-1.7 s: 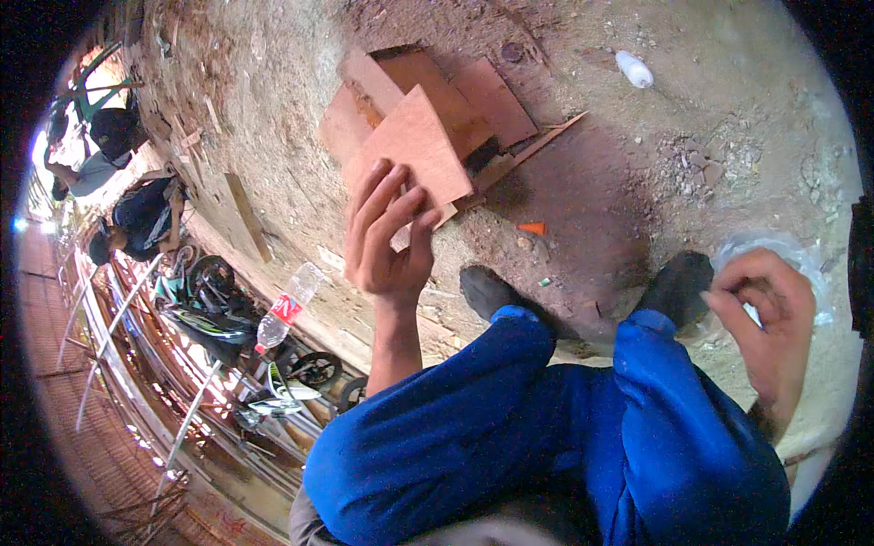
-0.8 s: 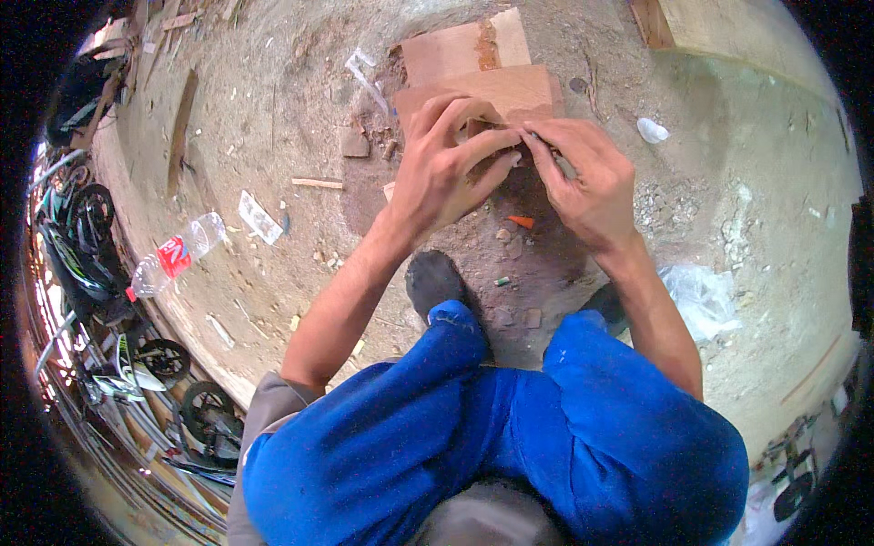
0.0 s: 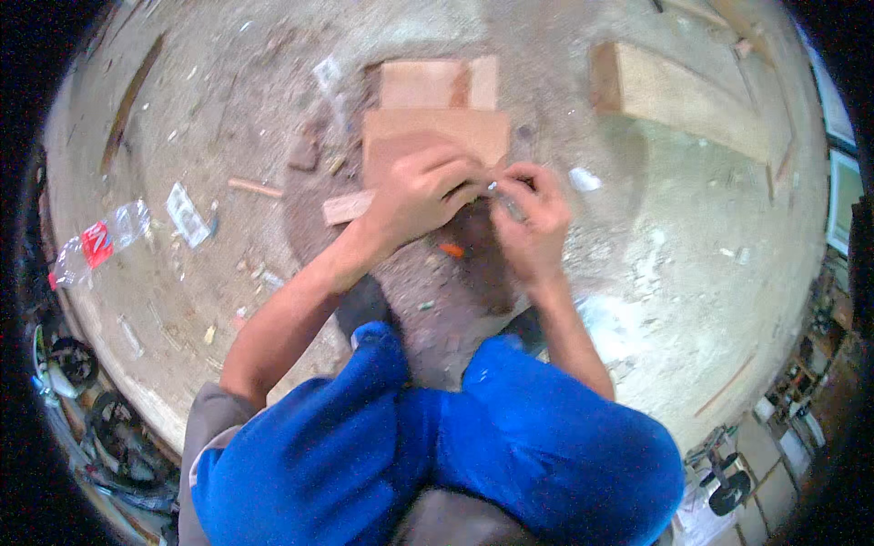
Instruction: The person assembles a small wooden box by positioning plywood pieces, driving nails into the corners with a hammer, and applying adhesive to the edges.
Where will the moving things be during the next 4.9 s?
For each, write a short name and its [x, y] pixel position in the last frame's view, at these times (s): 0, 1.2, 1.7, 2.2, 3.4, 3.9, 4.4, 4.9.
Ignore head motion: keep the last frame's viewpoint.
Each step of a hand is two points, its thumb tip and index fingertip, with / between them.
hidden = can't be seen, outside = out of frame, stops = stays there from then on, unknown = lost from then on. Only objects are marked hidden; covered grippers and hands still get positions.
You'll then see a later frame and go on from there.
hammer with wooden handle: hidden [674, 9] [703, 48] [760, 168] [529, 194] [533, 187] [533, 177] [532, 173]
thin plywood panel: [437, 141] [431, 169] [447, 155] [452, 138] [471, 144] [429, 156] stops
left hand: [478, 187]/[484, 175] [461, 222]/[477, 193] [473, 212]/[493, 183] [482, 196]/[488, 181] [475, 123]/[469, 122] [397, 103]/[392, 103] [363, 134]/[355, 140] [380, 190]/[369, 187]
right hand: [500, 198]/[496, 180] [669, 11]/[666, 4] unknown

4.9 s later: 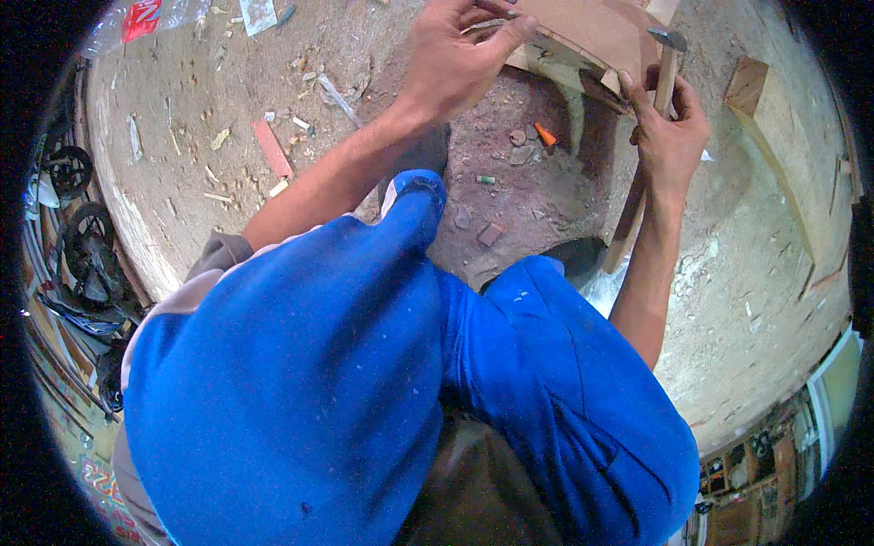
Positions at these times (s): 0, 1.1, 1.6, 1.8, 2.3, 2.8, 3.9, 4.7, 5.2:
hammer with wooden handle: [661, 106] [659, 104] [660, 101] [657, 97] [648, 94] [696, 135] [681, 156] [695, 163] [664, 159]
small metal nail: hidden [508, 23] [611, 61] [626, 74] [620, 74] [622, 74] [627, 83] [626, 82] [621, 90]
left hand: [529, 22]/[515, 16] [513, 30]/[506, 22] [599, 61]/[598, 46] [620, 82]/[620, 68] [610, 79]/[616, 69] [614, 78]/[618, 68] [618, 84]/[618, 76] stops
right hand: [627, 75]/[650, 72] [627, 88]/[640, 78] [627, 91]/[640, 81] [625, 88]/[638, 80] [621, 90]/[638, 82] [680, 131]/[683, 117] [659, 163]/[667, 146] [668, 158]/[668, 153] [641, 162]/[653, 156]

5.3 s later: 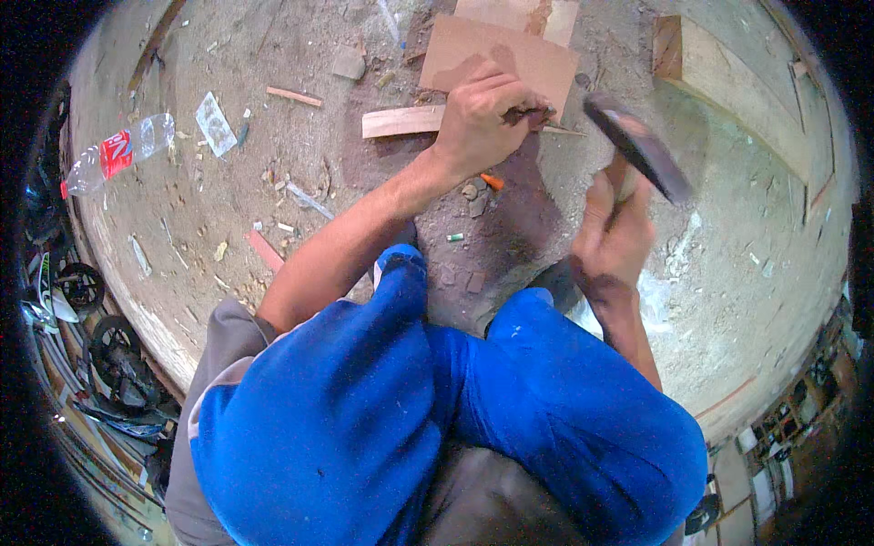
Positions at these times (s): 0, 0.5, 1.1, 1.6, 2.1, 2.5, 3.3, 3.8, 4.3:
hammer with wooden handle: [623, 175] [620, 163] [618, 161] [578, 156] [604, 161] [599, 164] [580, 158] [604, 179] [651, 189]
partly built wooden box: [516, 18] [516, 18] [532, 24] [528, 25] [531, 31] [530, 30] [529, 30] [531, 27] [524, 20]
small metal nail: [544, 111] [539, 113] [537, 107] [526, 118] [538, 108] [532, 117] [530, 112] [529, 101] [529, 101]
left hand: [530, 116]/[529, 109] [531, 119]/[526, 109] [530, 118]/[527, 109] [536, 119]/[529, 113] [533, 116]/[529, 111] [535, 117]/[527, 109] [533, 116]/[522, 106] [524, 114]/[538, 91] [533, 120]/[544, 90]
right hand: [583, 179]/[595, 167] [584, 179]/[598, 174] [581, 179]/[597, 161] [574, 184]/[585, 165] [585, 178]/[601, 169] [572, 178]/[586, 170] [565, 174]/[579, 165] [586, 214]/[595, 176] [606, 214]/[604, 201]

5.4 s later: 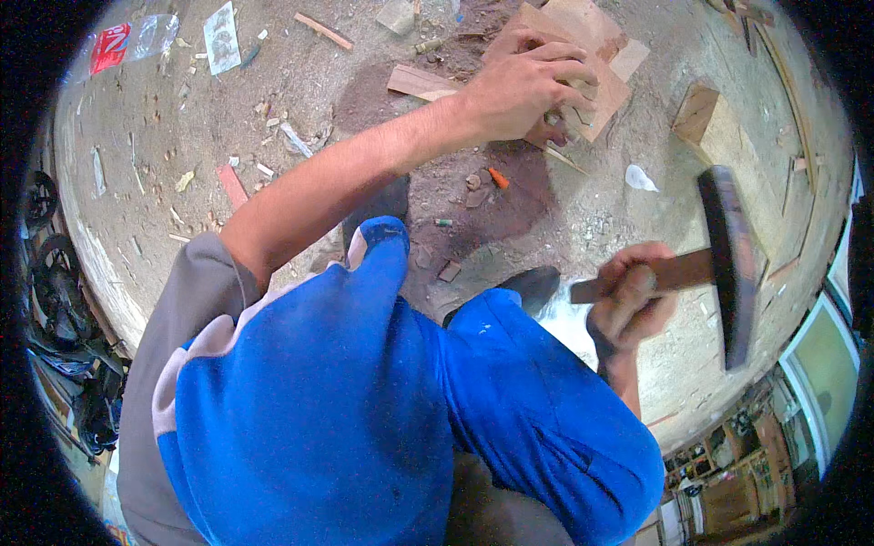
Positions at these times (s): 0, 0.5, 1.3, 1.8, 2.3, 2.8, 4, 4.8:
hammer with wooden handle: [687, 269] [608, 187] [672, 266] [637, 181] [580, 231] [579, 229] [613, 242] [641, 241]
thin plywood panel: [563, 71] [563, 69] [572, 78] [584, 38] [556, 99] [563, 99] [569, 86] [578, 79]
partly built wooden box: [595, 35] [598, 36] [608, 49] [616, 10] [595, 72] [597, 70] [601, 50] [627, 63]
left hand: [557, 130]/[585, 109] [553, 124]/[585, 109] [554, 130]/[583, 115] [572, 107]/[587, 96] [549, 148]/[575, 147] [547, 144]/[576, 143] [566, 122]/[590, 117] [573, 140]/[586, 130]
right hand: [625, 253]/[617, 245] [596, 221]/[599, 225] [608, 237]/[609, 232] [599, 221]/[598, 228] [565, 245]/[573, 243] [566, 250]/[571, 238] [594, 232]/[600, 229] [593, 237]/[592, 241]

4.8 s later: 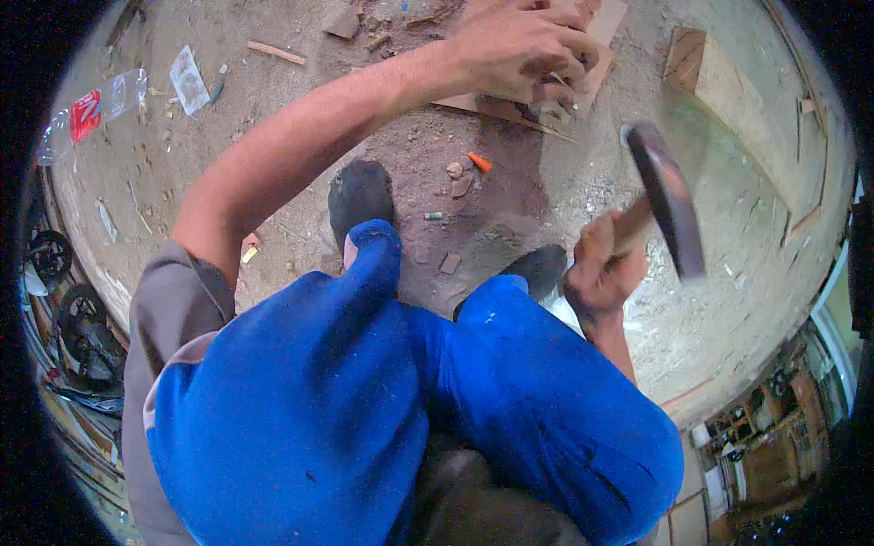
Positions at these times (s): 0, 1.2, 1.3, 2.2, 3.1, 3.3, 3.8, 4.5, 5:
hammer with wooden handle: [639, 216] [602, 215] [599, 224] [581, 203] [607, 199] [620, 172] [620, 203] [630, 201] [624, 186]
thin plywood panel: [539, 48] [540, 57] [541, 55] [541, 64] [550, 61] stops
partly built wooden box: [590, 19] [590, 23] [592, 18] [573, 13] [576, 13] [577, 10] outside [595, 19] [602, 26]
left hand: [547, 115]/[560, 102] [551, 101]/[576, 84] [557, 100]/[580, 85] [547, 112]/[587, 84] [555, 97]/[600, 81] [557, 106]/[602, 83] [560, 108]/[608, 84] [562, 106]/[617, 76] [558, 103]/[609, 75]
right hand: [584, 218]/[585, 222] [589, 235]/[587, 217] [583, 242]/[587, 225] [589, 229]/[603, 205] [604, 222]/[620, 199] [618, 211]/[631, 192] [594, 234]/[601, 213] [601, 248]/[611, 238] [600, 232]/[608, 228]

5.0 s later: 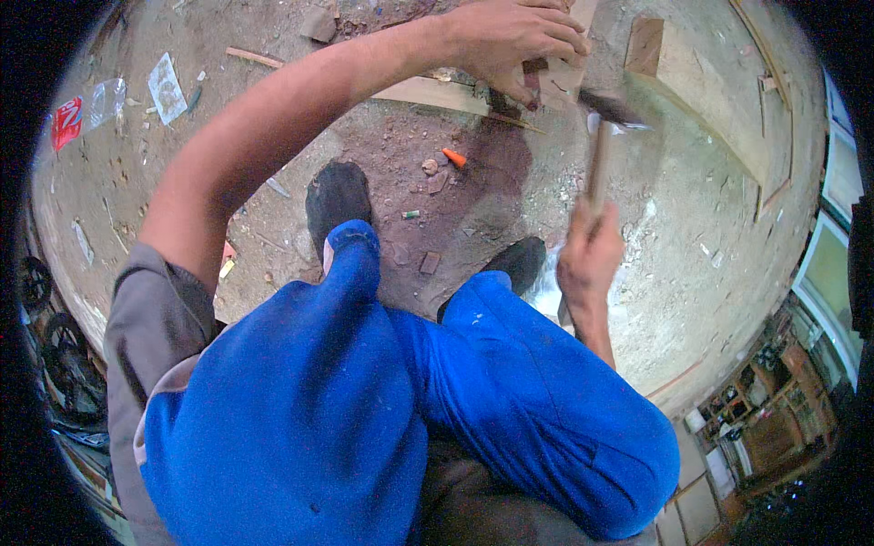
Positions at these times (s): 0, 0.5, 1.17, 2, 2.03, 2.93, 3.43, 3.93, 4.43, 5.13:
hammer with wooden handle: [599, 161] [623, 176] [605, 198] [596, 151] [594, 154] [619, 173] [633, 169] [646, 156] [617, 190] [539, 222]
thin plywood panel: [526, 49] [525, 52] [536, 56] [535, 55] [534, 54] [558, 53] [562, 54] [560, 56] [555, 57] [567, 55]
partly built wooden box: [571, 14] [586, 21] [596, 31] [584, 51] [583, 50] [587, 32] [583, 15] [582, 10] [585, 20] [597, 31]
left hand: [531, 87]/[579, 58] [534, 87]/[583, 63] [530, 89]/[586, 71] [522, 69]/[570, 54] [522, 69]/[569, 54] [533, 72]/[579, 49] [537, 88]/[579, 56] [542, 85]/[576, 63] [541, 80]/[592, 54] [540, 76]/[576, 56]
right hand: [581, 206]/[587, 204] [582, 202]/[588, 203] [573, 223]/[585, 216] [588, 207]/[609, 186] [589, 210]/[607, 190] [607, 214]/[621, 201] [621, 207]/[608, 200] [629, 203]/[615, 201] [592, 226]/[585, 217] [546, 241]/[562, 235]

